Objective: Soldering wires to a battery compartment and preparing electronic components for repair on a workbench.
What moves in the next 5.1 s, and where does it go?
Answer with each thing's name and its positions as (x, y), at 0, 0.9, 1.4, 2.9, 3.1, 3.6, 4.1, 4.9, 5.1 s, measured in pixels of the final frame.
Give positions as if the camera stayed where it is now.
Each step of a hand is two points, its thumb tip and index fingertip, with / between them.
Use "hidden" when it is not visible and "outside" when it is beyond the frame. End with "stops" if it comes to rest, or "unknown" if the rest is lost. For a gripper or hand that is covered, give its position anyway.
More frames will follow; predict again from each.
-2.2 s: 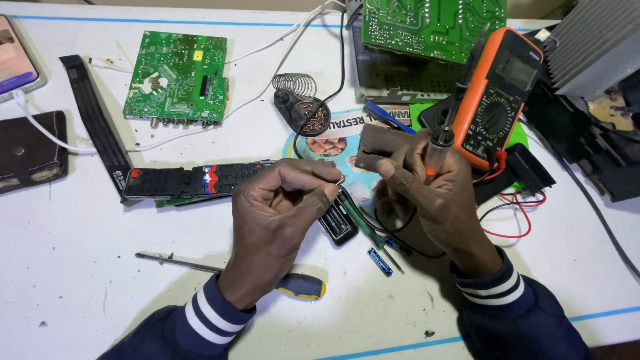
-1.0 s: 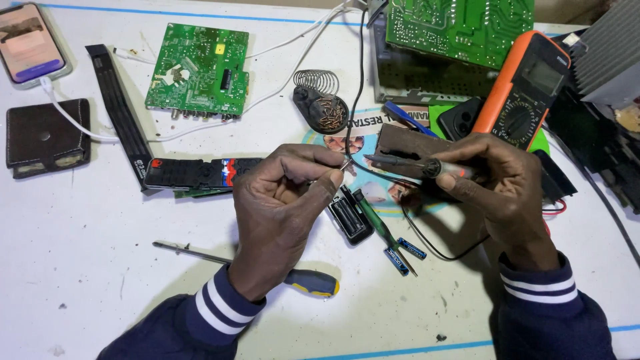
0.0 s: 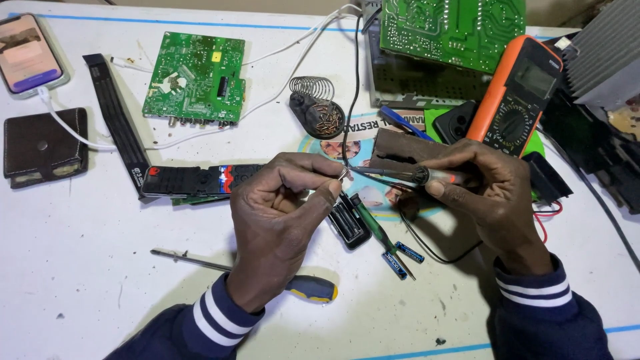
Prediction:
soldering iron with clear handle: (420, 176) (422, 177) (422, 176) (426, 157) (427, 172) (424, 187) (422, 187) (428, 185) (433, 180)
right hand: (430, 183)/(430, 169) (430, 183)/(430, 168) (432, 183)/(432, 167) (437, 165)/(441, 158) (441, 176)/(437, 168) (437, 188)/(430, 180) (435, 189)/(428, 182) (440, 188)/(435, 178) (447, 185)/(440, 174)

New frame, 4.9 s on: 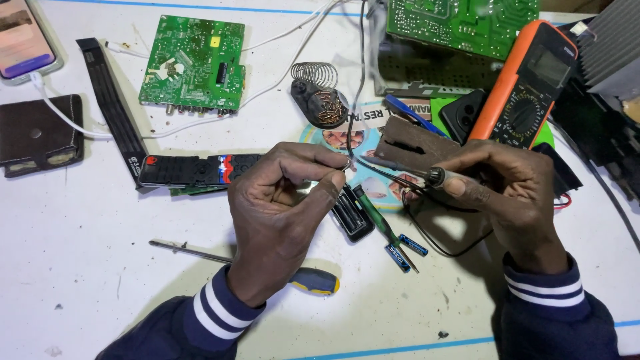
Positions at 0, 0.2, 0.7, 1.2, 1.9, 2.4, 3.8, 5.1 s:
soldering iron with clear handle: (435, 176) (440, 171) (484, 143) (475, 167) (463, 160) (457, 165) (438, 172) (429, 186)
small metal battery spring contact: (347, 167) (349, 170) (367, 183) (380, 191) (378, 198) (375, 198) (370, 191) (362, 190)
black plastic battery compartment: (352, 215) (352, 215) (352, 215) (352, 215) (353, 225) (344, 227) (358, 208) (359, 206)
left hand: (340, 174)/(332, 186) (342, 176)/(334, 187) (352, 182)/(351, 184) (373, 195)/(370, 198) (343, 238)/(364, 208) (336, 233)/(345, 225) (367, 212)/(353, 207) (370, 212)/(365, 197)
right hand: (447, 179)/(442, 169) (455, 176)/(448, 164) (420, 177)/(457, 184) (392, 191)/(446, 203) (387, 195)/(442, 199) (382, 203)/(434, 206) (377, 190)/(394, 196) (376, 190)/(381, 186)

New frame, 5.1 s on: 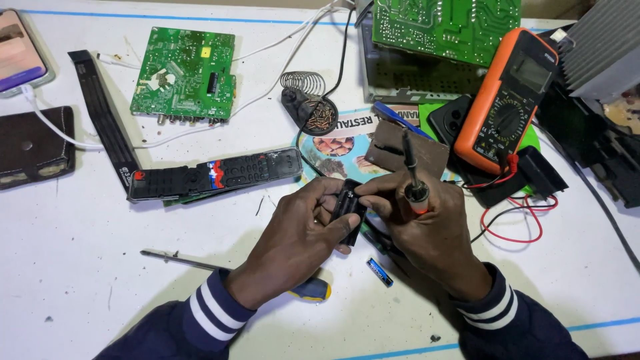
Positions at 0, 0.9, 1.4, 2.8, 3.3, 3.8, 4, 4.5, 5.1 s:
soldering iron with clear handle: (416, 190) (433, 166) (432, 167) (432, 160) (425, 158) (427, 143) (429, 136) (451, 150) (399, 203)
small metal battery spring contact: (351, 195) (352, 195) (352, 196) (353, 196) (350, 191) (336, 186) (326, 175) hidden hidden
black plastic battery compartment: (347, 211) (351, 208) (351, 209) (352, 210) (339, 201) (340, 200) (331, 189) (323, 180) (321, 181)
left hand: (359, 217)/(355, 202) (357, 213)/(357, 196) (358, 214)/(358, 198) (360, 217)/(356, 185) (346, 211)/(348, 179) (343, 201)/(342, 177) (335, 190)/(335, 178) (327, 178)/(318, 178) (323, 179)/(313, 184)
right hand: (365, 195)/(369, 191) (369, 193)/(413, 214) (368, 193)/(409, 215) (374, 190)/(414, 206) (369, 190)/(384, 207) (423, 157)/(399, 144) (435, 164)/(450, 118) (491, 181)/(480, 163) (425, 214)/(431, 200)

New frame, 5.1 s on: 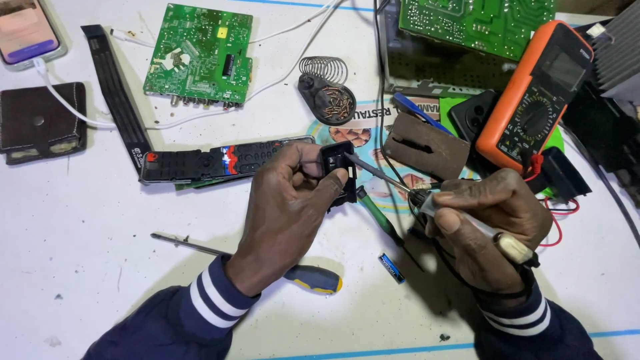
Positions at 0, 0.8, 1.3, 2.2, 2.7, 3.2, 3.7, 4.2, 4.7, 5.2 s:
soldering iron with clear handle: (420, 200) (416, 202) (419, 203) (418, 203) (418, 203) (457, 165) (421, 144) (407, 139) (404, 138) (440, 144)
black plastic battery compartment: (339, 173) (340, 171) (340, 172) (341, 172) (341, 172) (345, 174) (372, 211) (375, 188) (379, 188) (351, 179)
left hand: (342, 171)/(331, 176) (341, 171)/(333, 176) (343, 171)/(338, 173) (344, 172)/(339, 171) (344, 172)/(341, 171) (347, 174)/(340, 141) (372, 200)/(388, 180) (358, 170)/(402, 196) (362, 173)/(403, 203) (369, 211)/(353, 147)
right hand: (448, 213)/(455, 198) (439, 217)/(446, 204) (442, 220)/(449, 203) (437, 220)/(446, 209) (439, 220)/(445, 206) (490, 186)/(489, 169) (408, 191)/(425, 156) (408, 184)/(407, 145) (407, 184)/(408, 142) (461, 182)/(447, 155)

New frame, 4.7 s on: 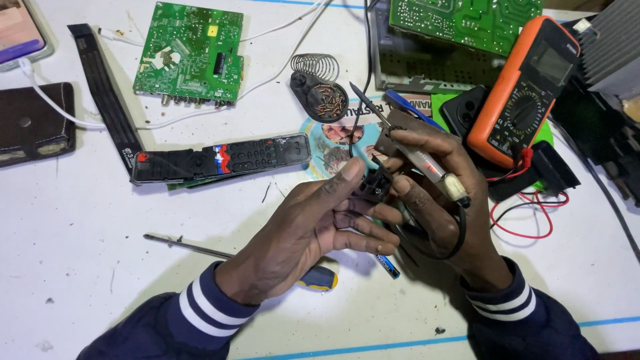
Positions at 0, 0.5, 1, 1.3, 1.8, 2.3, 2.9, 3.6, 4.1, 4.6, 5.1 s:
soldering iron with clear handle: (397, 134) (433, 139) (432, 197) (420, 202) (414, 204) (406, 203) (404, 206) (415, 203) (412, 205) (408, 203) (404, 204)
black plastic battery compartment: (373, 184) (345, 176) (339, 167) (337, 164) (338, 159) (341, 162) (342, 163) (342, 162) (342, 164) (338, 160) (336, 160)
left hand: (356, 169)/(397, 198) (363, 207)/(346, 144) (354, 198)/(340, 129) (348, 191)/(342, 126) (336, 157)/(352, 128) (338, 160)/(355, 131) (338, 158)/(356, 130) (341, 161)/(354, 133) (340, 161)/(354, 138) (341, 163)/(348, 134) (339, 164)/(346, 133)
right hand: (400, 179)/(401, 138) (453, 177)/(439, 151) (462, 212)/(462, 189) (446, 218)/(445, 197) (436, 220)/(433, 197) (426, 218)/(425, 201) (420, 221)/(419, 207) (441, 219)/(438, 202) (434, 220)/(432, 205) (429, 218)/(428, 203) (427, 221)/(425, 205)

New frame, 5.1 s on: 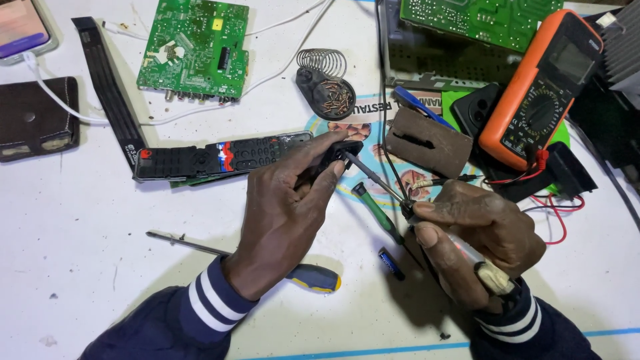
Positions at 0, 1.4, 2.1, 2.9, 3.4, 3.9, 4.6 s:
right hand: (432, 226)/(430, 209) (433, 224)/(433, 208) (428, 227)/(424, 208) (425, 225)/(423, 211) (418, 230)/(417, 217) (422, 229)/(424, 217) (420, 231)/(421, 220)

